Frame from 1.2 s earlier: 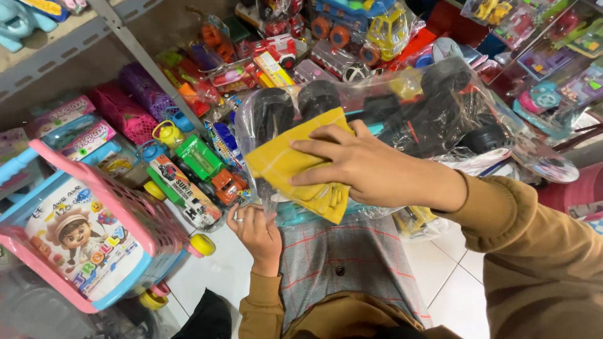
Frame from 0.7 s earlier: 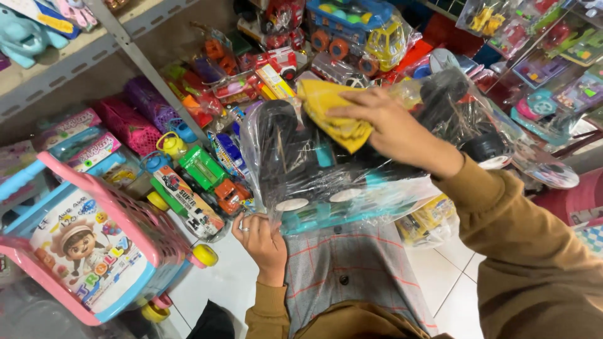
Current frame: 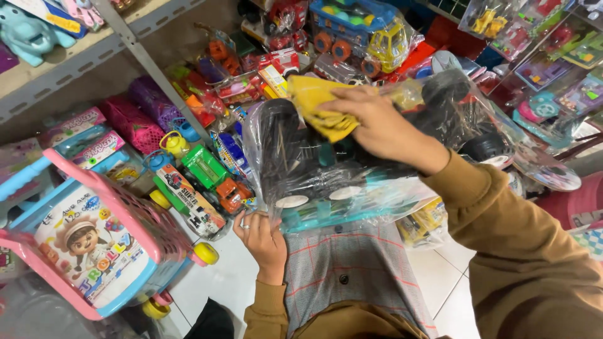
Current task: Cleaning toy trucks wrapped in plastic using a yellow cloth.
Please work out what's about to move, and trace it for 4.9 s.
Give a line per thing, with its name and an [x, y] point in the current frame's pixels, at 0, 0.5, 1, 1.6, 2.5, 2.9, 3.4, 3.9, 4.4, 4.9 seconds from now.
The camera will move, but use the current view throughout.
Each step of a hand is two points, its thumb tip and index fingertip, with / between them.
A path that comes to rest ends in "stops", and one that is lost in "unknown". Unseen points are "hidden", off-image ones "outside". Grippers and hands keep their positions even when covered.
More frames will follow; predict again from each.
yellow checked cloth: [322, 105] [316, 91] [372, 138] [417, 148] [289, 130] [265, 156] [342, 142] [449, 126] [478, 101] [479, 151]
right hand: [362, 126]/[321, 111] [344, 111]/[311, 95] [408, 160]/[363, 143] [426, 186]/[399, 145] [311, 156]/[264, 136] [272, 182]/[241, 183] [386, 164]/[338, 157] [459, 160]/[425, 132] [506, 128]/[479, 104] [468, 187]/[437, 159]

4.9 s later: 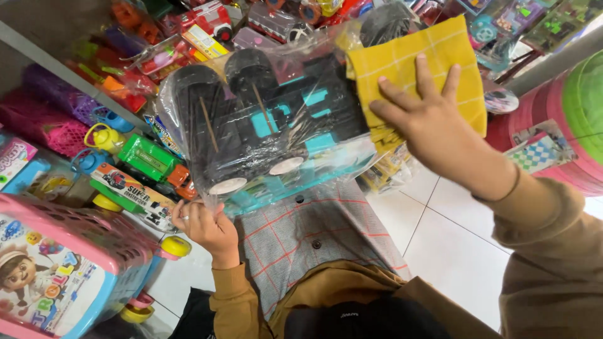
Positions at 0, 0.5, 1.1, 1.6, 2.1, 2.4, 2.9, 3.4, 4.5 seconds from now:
yellow checked cloth: [416, 83] [452, 74] [366, 122] [339, 150] [322, 161] [291, 184] [357, 152] [244, 185] [126, 244]
large plastic-wrapped black and teal toy truck: [311, 115] [304, 115] [302, 108] [306, 107] [304, 105] [305, 108] [305, 107] [290, 113] [228, 136]
left hand: [217, 200]/[216, 207] [221, 196]/[217, 210] [220, 196]/[215, 206] [223, 195]/[215, 199] [215, 192]/[213, 194] [214, 193]/[213, 198] [217, 194]/[214, 200] [195, 208]/[194, 206] [143, 269]/[132, 270]
right hand: [411, 124]/[375, 100] [438, 106]/[450, 76] [340, 143]/[371, 111] [331, 161]/[348, 131] [299, 179]/[326, 152] [287, 204]/[280, 183] [336, 166]/[352, 144] [241, 206]/[222, 198] [139, 271]/[77, 253]

